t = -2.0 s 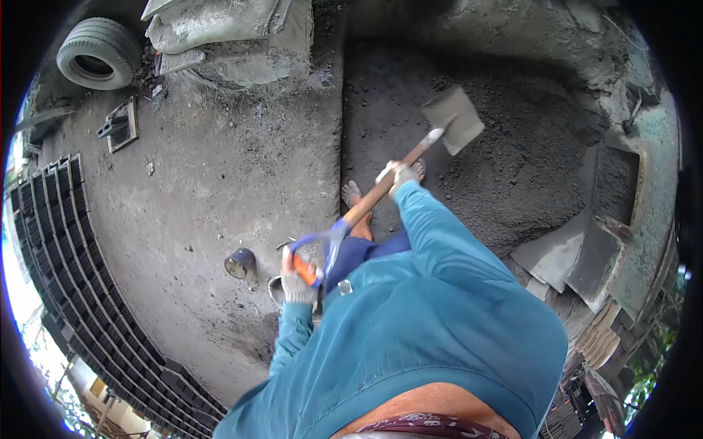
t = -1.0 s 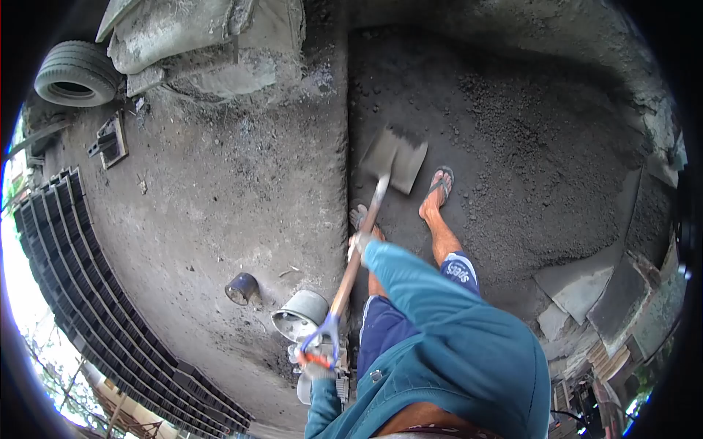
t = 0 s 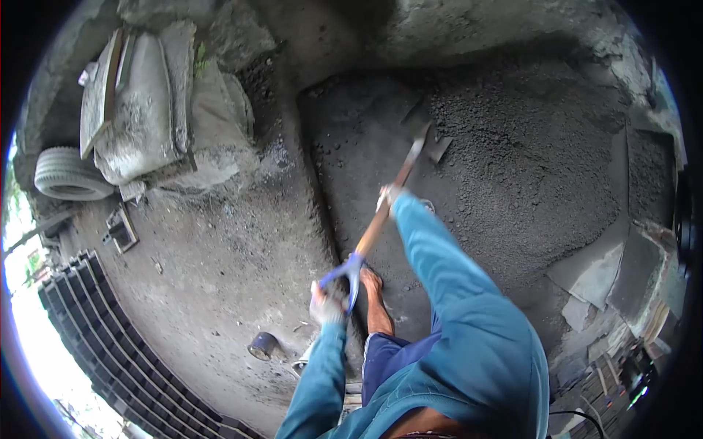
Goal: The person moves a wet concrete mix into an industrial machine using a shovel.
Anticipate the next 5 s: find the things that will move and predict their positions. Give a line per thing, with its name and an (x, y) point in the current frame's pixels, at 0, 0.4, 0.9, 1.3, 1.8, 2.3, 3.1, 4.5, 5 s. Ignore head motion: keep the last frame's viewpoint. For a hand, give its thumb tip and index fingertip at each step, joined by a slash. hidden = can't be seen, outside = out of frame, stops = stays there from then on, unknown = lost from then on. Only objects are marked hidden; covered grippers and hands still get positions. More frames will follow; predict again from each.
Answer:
shovel with wooden shaft and blue-orange handle: (389, 202) (411, 203) (579, 342) outside outside (512, 427) (493, 346) outside (494, 429)
left hand: (310, 284)/(325, 292) (260, 280)/(276, 301) (533, 234)/(511, 260) unknown
right hand: (383, 187)/(381, 191) (396, 193)/(396, 195) (586, 324)/(582, 323) outside (553, 430)/(550, 428) (498, 402)/(497, 407) outside outside (408, 379)/(408, 373)

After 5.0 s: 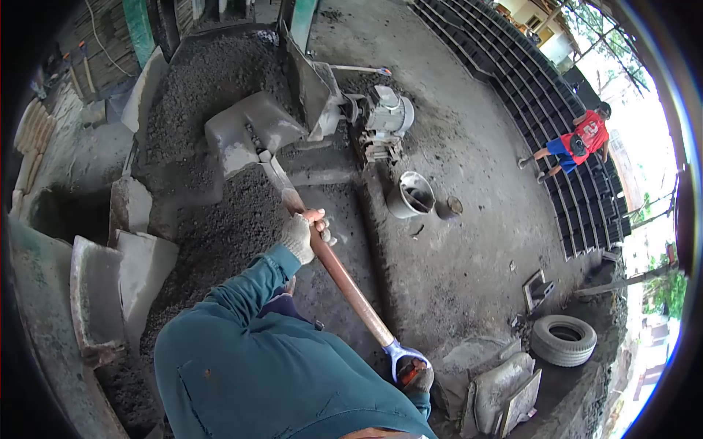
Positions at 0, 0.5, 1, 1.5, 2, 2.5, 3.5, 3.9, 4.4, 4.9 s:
shovel with wooden shaft and blue-orange handle: (313, 236) (327, 257) (278, 133) (349, 121) (251, 48) (282, 106) (337, 353) outside (354, 408) outside
left hand: (323, 211)/(317, 218) (311, 233)/(336, 252) (260, 86)/(269, 102) (306, 98)/(343, 108) (201, 84)/(248, 73) (245, 70)/(246, 78) (296, 376)/(303, 372) outside (455, 419)/(447, 411) outside
right hand: (417, 361)/(415, 362) (418, 397)/(410, 397) (335, 238)/(334, 238) (609, 206)/(612, 201) outside (409, 174)/(414, 175) (314, 334)/(310, 336) (292, 376)/(288, 371) (350, 406)/(354, 407) (280, 438)/(279, 438)

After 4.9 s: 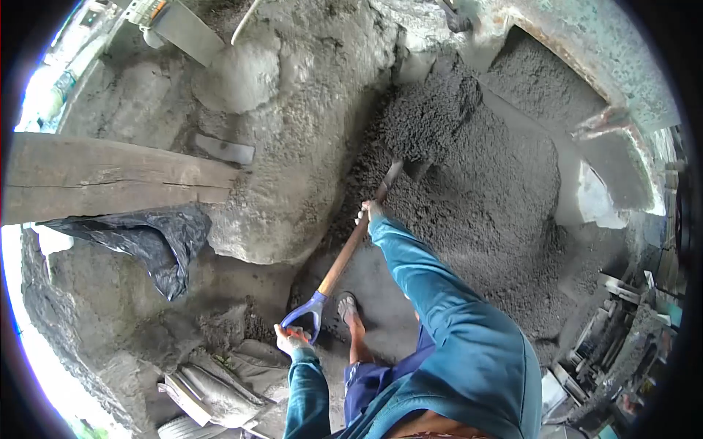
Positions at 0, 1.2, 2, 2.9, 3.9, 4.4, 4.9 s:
shovel with wooden shaft and blue-orange handle: (359, 230) (543, 307) (361, 246) (634, 330) (359, 325) (342, 277) (385, 314)
left hand: (273, 326)/(290, 332) (360, 310)/(372, 326) (284, 329)/(299, 337) (587, 311)/(574, 305) (274, 385)/(287, 387) (280, 344)/(293, 351) (278, 356)/(289, 367)
right hand: (364, 203)/(365, 204) (571, 280)/(568, 284) (361, 227)/(362, 229) (650, 311)/(648, 314) (357, 304)/(356, 308) (343, 257)/(344, 258) (387, 296)/(387, 297)

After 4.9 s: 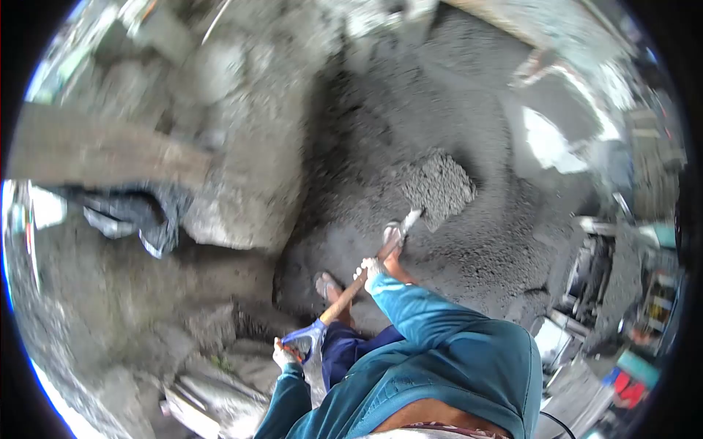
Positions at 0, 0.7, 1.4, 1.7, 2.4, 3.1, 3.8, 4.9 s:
shovel with wooden shaft and blue-orange handle: (367, 274) (659, 272) (500, 311) (439, 315) (467, 103) (408, 97) (329, 238) (350, 285)
left hand: (272, 338)/(285, 347) (660, 274)/(661, 257) (357, 352)/(357, 337) outside (508, 110)/(494, 79) (427, 245)/(440, 210) (350, 345)/(332, 338) (314, 360)/(324, 363)
right hand: (365, 257)/(366, 259) (662, 266)/(662, 266) (536, 281)/(533, 281) (464, 228)/(458, 225) (422, 68)/(417, 70) (376, 78)/(383, 78) (322, 213)/(327, 214) (343, 269)/(344, 272)

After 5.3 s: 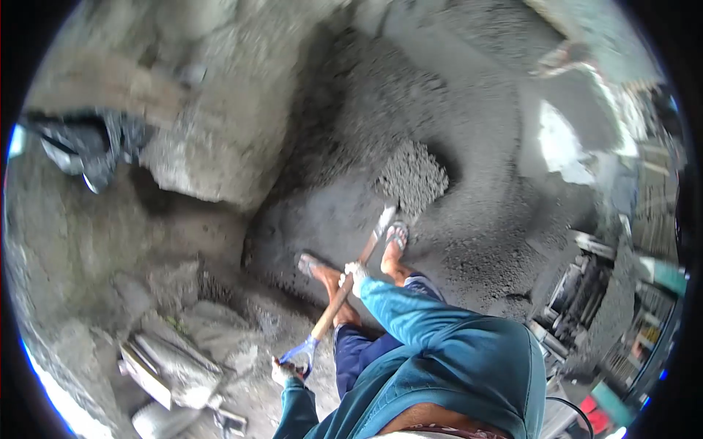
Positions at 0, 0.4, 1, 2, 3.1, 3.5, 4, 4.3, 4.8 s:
shovel with wooden shaft and blue-orange handle: (353, 277) (526, 260) (615, 324) (412, 271) (329, 253) (344, 215) (438, 291) (396, 274) (367, 181)
left hand: (271, 358)/(282, 363) (358, 257)/(358, 281) (561, 325)/(571, 315) (432, 237)/(431, 242) (352, 208)/(350, 213) (367, 192)/(365, 205) (455, 275)/(454, 281) (422, 263)/(422, 263) (396, 173)/(401, 192)
right hand: (348, 263)/(350, 265) (537, 242)/(535, 252) (626, 314)/(623, 319) (410, 334)/(432, 319) (401, 381)/(416, 354) (401, 330)/(421, 307) (451, 434)/(469, 413) (454, 435)/(485, 400) (426, 306)/(430, 290)

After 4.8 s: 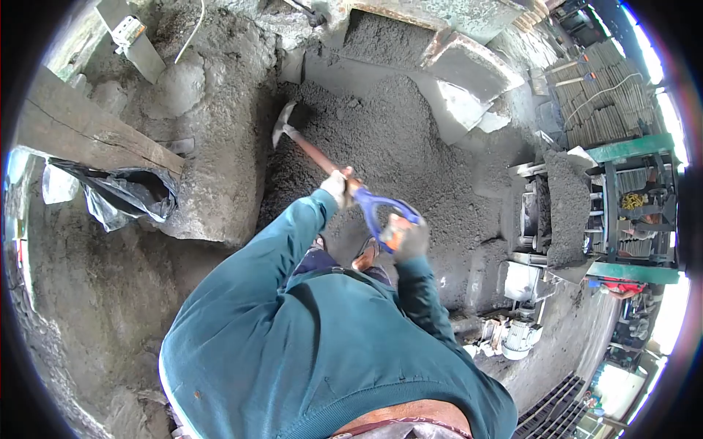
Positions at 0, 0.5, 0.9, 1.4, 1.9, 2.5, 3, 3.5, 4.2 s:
shovel with wooden shaft and blue-orange handle: (335, 173) (387, 211) (363, 231) (354, 220) (356, 267) (372, 289) (356, 290) (365, 288) (504, 298)
left hand: (349, 167)/(356, 178) (394, 204)/(392, 206) (363, 221)/(364, 224) (359, 209)/(364, 213) (332, 235)/(336, 239) (373, 274)/(376, 284) (364, 289)/(362, 294) (372, 284)/(367, 289) (526, 298)/(520, 297)
right hand: (393, 216)/(392, 210) (443, 255)/(444, 239) (427, 230)/(423, 223) (415, 225)/(416, 221) (424, 323)/(421, 319) (413, 356)/(412, 356) (369, 360)/(365, 360) (371, 364)/(371, 367) (421, 377)/(421, 379)

